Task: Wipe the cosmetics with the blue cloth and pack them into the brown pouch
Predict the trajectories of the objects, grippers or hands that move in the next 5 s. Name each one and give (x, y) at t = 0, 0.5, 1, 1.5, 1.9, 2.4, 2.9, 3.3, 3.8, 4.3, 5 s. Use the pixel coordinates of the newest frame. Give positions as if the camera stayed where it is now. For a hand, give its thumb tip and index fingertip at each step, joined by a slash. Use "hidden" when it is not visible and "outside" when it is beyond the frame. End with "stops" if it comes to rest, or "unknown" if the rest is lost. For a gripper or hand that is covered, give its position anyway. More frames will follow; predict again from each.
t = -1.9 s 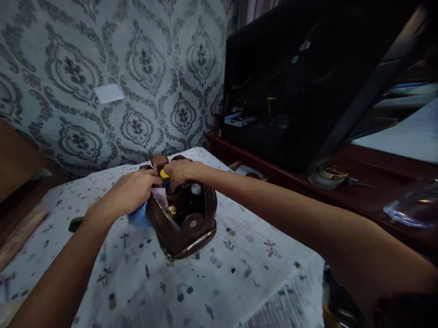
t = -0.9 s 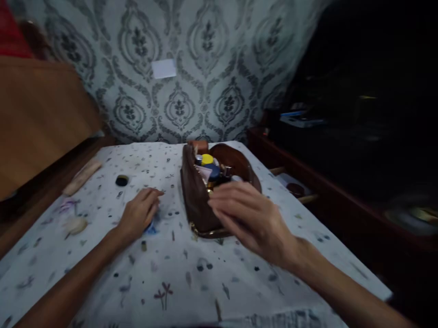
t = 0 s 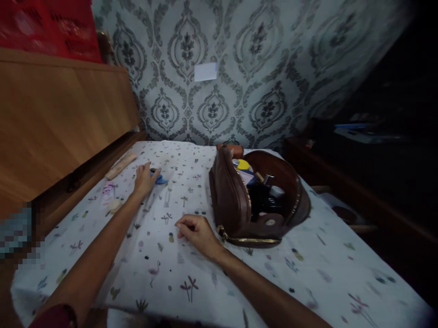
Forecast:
blue cloth: (159, 179) (162, 180) (180, 219) (183, 220) (177, 232) (176, 230) (179, 231) (176, 229) (188, 217) (210, 190) hidden
small jar with black lid: (161, 172) (162, 172) (195, 210) (195, 220) (187, 226) (190, 221) (193, 219) (190, 217) (203, 210) (210, 210) (236, 210)
left hand: (156, 171)/(152, 165) (165, 176)/(162, 167) (190, 217)/(189, 200) (190, 215)/(192, 206) (190, 210)/(192, 214) (187, 208)/(187, 209) (190, 213)/(190, 209) (185, 203)/(185, 210) (202, 189)/(194, 199) (222, 175)/(213, 187) (262, 191)/(259, 187)
right hand: (175, 226)/(175, 232) (177, 221)/(175, 220) (188, 210)/(187, 204) (179, 226)/(187, 215) (174, 238)/(177, 217) (175, 232)/(182, 211) (177, 229)/(186, 209) (177, 228)/(185, 207) (185, 221)/(197, 199) (199, 214)/(204, 198) (212, 216)/(228, 192)

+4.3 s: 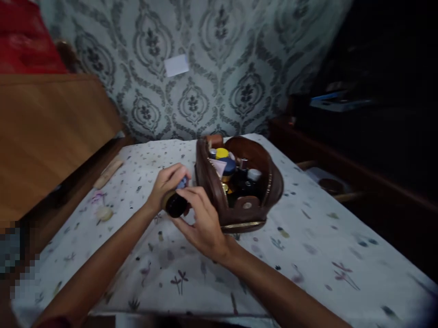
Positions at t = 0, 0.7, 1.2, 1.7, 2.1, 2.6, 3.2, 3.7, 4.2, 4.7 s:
blue cloth: (181, 184) hidden hidden hidden hidden hidden hidden hidden hidden (206, 175)
small jar with black lid: (175, 204) (184, 200) (246, 149) (236, 153) (236, 163) (230, 180) (230, 182) hidden hidden hidden
left hand: (188, 167)/(186, 181) (229, 177)/(232, 173) unknown
right hand: (171, 210)/(172, 192) (176, 209)/(183, 183) (234, 161)/(248, 141) (231, 160)/(233, 147) (234, 171)/(232, 161) (232, 185)/(231, 174) (233, 188)/(235, 179) (239, 189)/(241, 189) (250, 191)/(242, 193) (252, 189)/(241, 189)

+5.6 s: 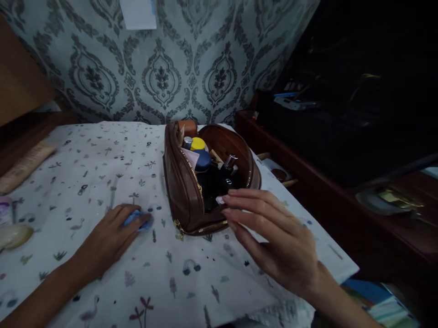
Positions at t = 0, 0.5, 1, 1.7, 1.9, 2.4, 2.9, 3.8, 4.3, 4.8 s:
blue cloth: (137, 220) (116, 211) (17, 215) (114, 211) (126, 203) (116, 202) (122, 207) (126, 218) (121, 224) (119, 230)
small cream-colored bottle: (15, 237) (15, 237) hidden hidden hidden (129, 222) (137, 211) (138, 214) (140, 211) (137, 209)
left hand: (135, 227)/(150, 216) (118, 210)/(117, 210) (20, 210)/(15, 216) (121, 209)/(122, 204) (136, 202)/(133, 205) (129, 198)/(126, 200) (124, 200)/(138, 191) (135, 221)/(128, 213) (129, 220)/(128, 218) (128, 223)/(129, 222)
right hand: (232, 219)/(224, 219) (146, 262)/(139, 250) (118, 264)/(111, 258) (119, 232)/(119, 212) (124, 224)/(127, 205) (117, 242)/(126, 220) (127, 217)/(131, 213) (137, 218)/(135, 213) (132, 226)/(144, 210) (122, 232)/(129, 197)

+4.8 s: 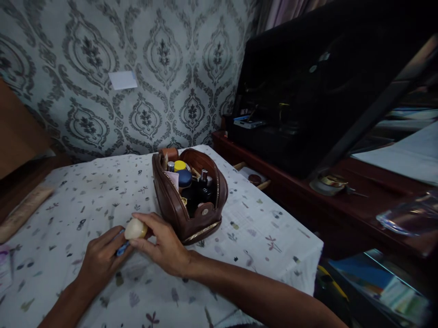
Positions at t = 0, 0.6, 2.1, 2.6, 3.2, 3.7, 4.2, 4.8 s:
blue cloth: (122, 249) (120, 244) (161, 189) (167, 193) (167, 191) (124, 216) (38, 237) (44, 245)
small cream-colored bottle: (136, 230) (136, 240) (186, 190) (191, 186) (189, 188) (190, 189) (185, 190) (185, 190)
pink and white tube: (4, 266) (4, 266) (4, 266) (4, 266) (4, 266) (4, 266) (4, 266) (77, 249)
left hand: (129, 241)/(130, 241) (132, 237)/(134, 232) (171, 185)/(173, 178) (175, 188)/(179, 182) (175, 190)/(178, 182) (128, 215)/(134, 201) (40, 243)/(44, 233) (52, 249)/(38, 235)
right hand: (126, 245)/(129, 217) (134, 254)/(129, 232) (182, 200)/(182, 180) (190, 190)/(187, 184) (190, 190)/(187, 185) (188, 186)/(185, 182) (126, 274)/(147, 281) (106, 262)/(113, 263)

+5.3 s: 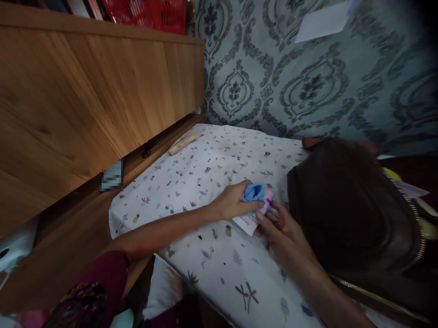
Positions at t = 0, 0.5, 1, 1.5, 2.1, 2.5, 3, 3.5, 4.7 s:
blue cloth: (254, 193) (244, 196) (241, 199) (240, 202) (231, 201) (237, 201) (242, 202) (238, 207) (228, 204)
pink and white tube: (257, 211) (259, 227) (258, 224) (258, 226) (254, 218) (254, 215) (249, 220) (254, 215) (238, 217)
left hand: (265, 206)/(252, 199) (262, 199)/(258, 201) (263, 205)/(247, 202) (252, 200)/(240, 206) (249, 198)/(254, 194) (259, 200)/(258, 199) (264, 198)/(243, 206) (260, 204)/(259, 194) (244, 218)/(244, 215)
right hand: (254, 208)/(258, 197) (252, 212)/(250, 202) (240, 220)/(246, 212) (244, 226)/(248, 212) (253, 227)/(253, 209) (250, 224)/(252, 215) (248, 228)/(250, 213) (271, 214)/(266, 206) (268, 212)/(257, 199)

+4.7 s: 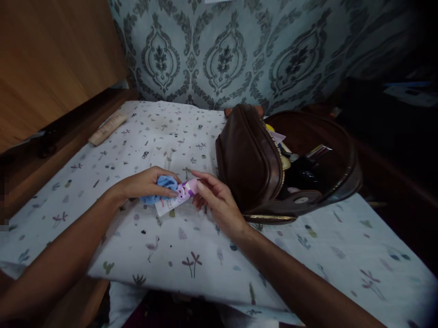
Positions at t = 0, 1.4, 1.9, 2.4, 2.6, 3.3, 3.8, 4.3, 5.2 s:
blue cloth: (162, 188) (150, 161) (173, 176) (162, 174) (163, 173) (163, 184) (157, 172) (160, 178) (178, 183)
pink and white tube: (178, 195) (182, 179) (186, 185) (185, 182) (184, 182) (188, 189) (187, 176) (191, 175) (192, 186)
left hand: (178, 196)/(181, 192) (161, 150)/(163, 146) (178, 171)/(180, 166) (172, 161)/(162, 173) (170, 163)/(164, 174) (171, 176)/(174, 179) (166, 154)/(169, 163) (178, 166)/(177, 160) (184, 181)/(187, 169)
right hand: (195, 184)/(189, 173) (198, 179)/(200, 181) (189, 188)/(195, 187) (192, 185)/(197, 181) (195, 180)/(196, 188) (205, 171)/(195, 189) (195, 186)/(201, 179) (202, 183)/(204, 177) (191, 191)/(194, 191)

